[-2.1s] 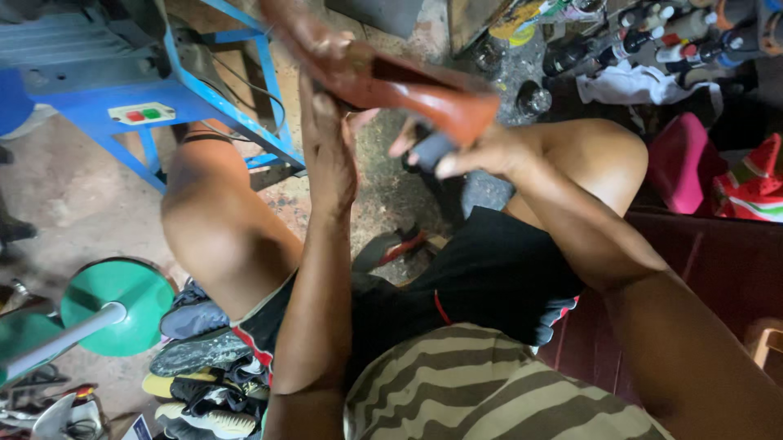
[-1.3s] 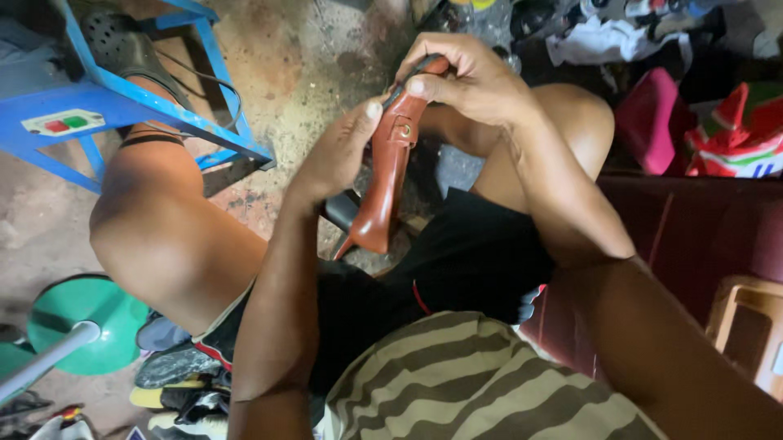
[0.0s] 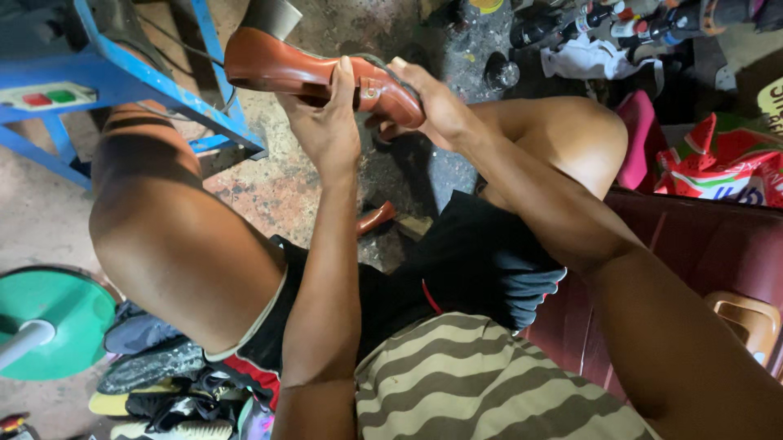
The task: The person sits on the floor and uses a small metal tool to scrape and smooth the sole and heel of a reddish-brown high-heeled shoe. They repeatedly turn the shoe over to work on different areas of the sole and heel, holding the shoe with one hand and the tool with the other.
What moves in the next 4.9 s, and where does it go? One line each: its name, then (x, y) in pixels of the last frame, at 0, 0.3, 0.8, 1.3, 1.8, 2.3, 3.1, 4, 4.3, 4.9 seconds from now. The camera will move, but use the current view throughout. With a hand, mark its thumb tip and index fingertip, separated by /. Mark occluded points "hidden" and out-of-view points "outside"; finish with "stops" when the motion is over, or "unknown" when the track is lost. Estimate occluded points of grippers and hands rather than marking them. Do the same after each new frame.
reddish-brown high-heeled shoe: (324, 76) (329, 68) (332, 64) (331, 59) (331, 39) (334, 41) (317, 45) (311, 32) (296, 25) outside
left hand: (342, 65)/(298, 53) (357, 63)/(314, 50) (350, 56)/(314, 42) (354, 62)/(315, 41) (372, 53)/(317, 25) (256, 82)/(250, 80) (109, 93)/(142, 88) (300, 43)/(299, 60) (319, 30)/(324, 42) outside
right hand: (400, 65)/(366, 89) (390, 77)/(366, 89) (386, 105)/(364, 69) (382, 108)/(368, 62) (386, 69)/(366, 52) (377, 55)/(362, 64) (360, 65)/(350, 73) (354, 58)/(345, 63) (343, 59)/(336, 66) (323, 14)/(316, 17)

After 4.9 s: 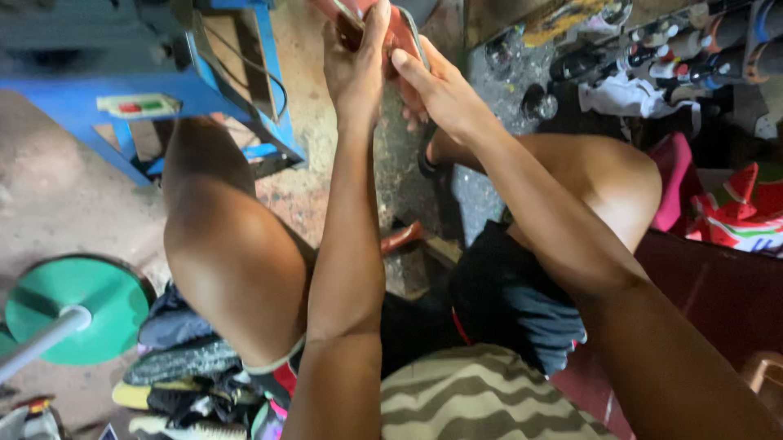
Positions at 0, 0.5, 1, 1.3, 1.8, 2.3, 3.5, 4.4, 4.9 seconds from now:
reddish-brown high-heeled shoe: (389, 22) (390, 17) (387, 2) outside outside outside outside stops
left hand: (378, 9)/(364, 18) (361, 10)/(392, 5) outside outside outside outside outside outside outside
right hand: (395, 56)/(384, 55) (382, 67)/outside (405, 29)/(396, 8) (407, 4)/(387, 4) outside outside (411, 7)/outside outside (418, 4)/outside

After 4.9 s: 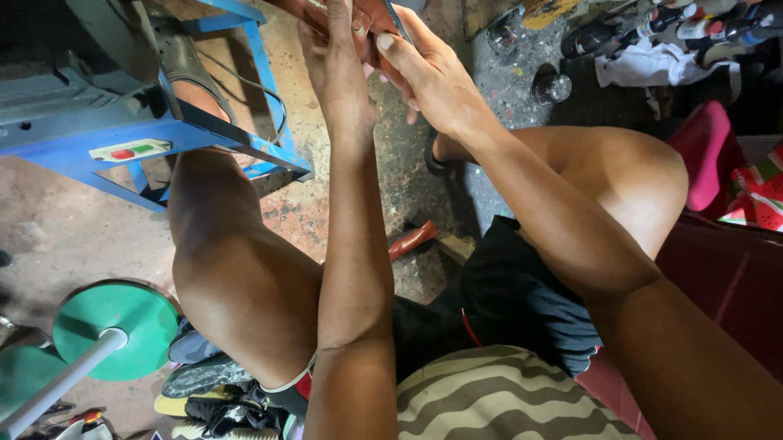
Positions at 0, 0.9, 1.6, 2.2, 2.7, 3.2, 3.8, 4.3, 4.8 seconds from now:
left hand: (332, 2)/outside (326, 17)/(349, 3) (331, 25)/(336, 5) (331, 1)/(314, 0) outside outside outside (340, 3)/outside (340, 8)/outside
right hand: (385, 40)/(373, 1) (381, 81)/(397, 9) (381, 67)/(382, 23) (383, 38)/(368, 34) (381, 26)/(363, 26) (385, 22)/(374, 5) (389, 26)/outside (394, 31)/outside (397, 38)/(387, 3)

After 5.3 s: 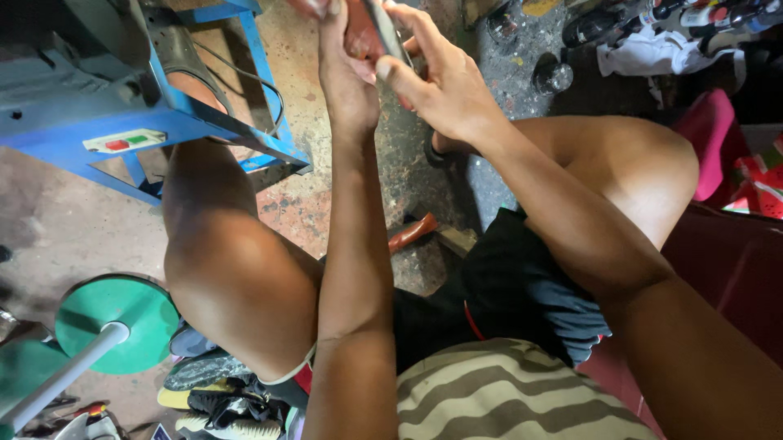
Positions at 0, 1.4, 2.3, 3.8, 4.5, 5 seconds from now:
reddish-brown high-heeled shoe: (363, 20) (602, 245) (466, 176) outside stops
left hand: (330, 9)/outside (666, 263)/(630, 199) (495, 181)/(464, 157) outside outside outside
right hand: (384, 69)/(390, 9) (576, 287)/(583, 280) (507, 226)/(482, 187) (376, 11)/(367, 11) (375, 6)/(361, 15) (382, 4)/(370, 15)

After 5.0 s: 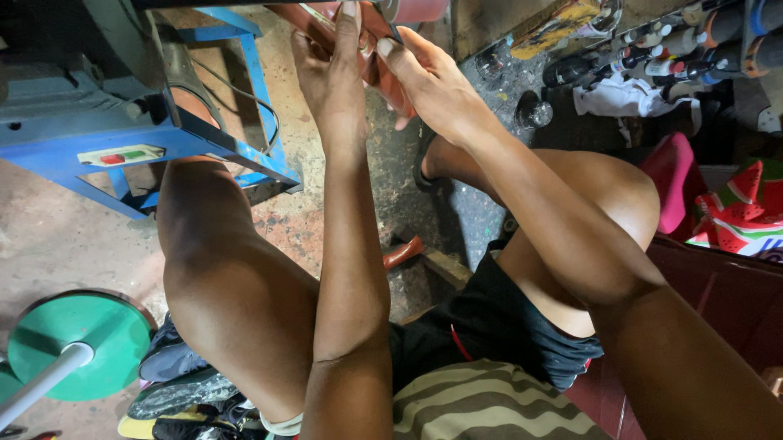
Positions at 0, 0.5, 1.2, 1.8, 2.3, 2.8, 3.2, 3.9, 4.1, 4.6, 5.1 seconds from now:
reddish-brown high-heeled shoe: (363, 37) (365, 36) (369, 37) (359, 61) (359, 44) (363, 38) (364, 32) (372, 36) (373, 38) (376, 42) (379, 46)
left hand: (346, 13)/(328, 7) (348, 18)/(330, 7) (346, 29)/(341, 17) (330, 57)/(368, 33) (332, 19)/(320, 17) (334, 11)/(315, 18) (334, 4)/(306, 11) (342, 6)/(320, 9) (342, 7)/(326, 9) (349, 11)/(341, 19) (352, 18)/(344, 26)
right hand: (386, 45)/(372, 53) (390, 49)/(377, 39) (387, 67)/(379, 41) (357, 127)/(399, 42) (375, 63)/(359, 50) (380, 46)/(366, 65) (381, 39)/(364, 54) (387, 42)/(369, 49) (389, 44)/(372, 51) (395, 49)/(374, 34) (399, 55)/(382, 25)

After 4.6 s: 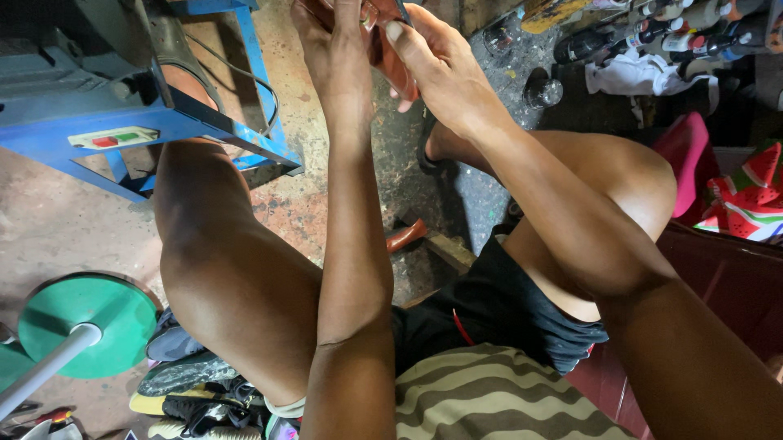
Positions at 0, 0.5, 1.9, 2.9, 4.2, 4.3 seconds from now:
reddish-brown high-heeled shoe: (373, 20) (376, 24) (375, 25) (378, 32) (389, 131) (394, 131)
left hand: outside outside/(340, 2) outside/(345, 1) outside/(353, 0) (389, 101)/(405, 96) (398, 108)/(410, 94)
right hand: (392, 27)/(370, 11) (396, 35)/(378, 1) (392, 22)/(371, 11) (398, 25)/(379, 19) (415, 119)/(403, 98) (415, 120)/(402, 105)

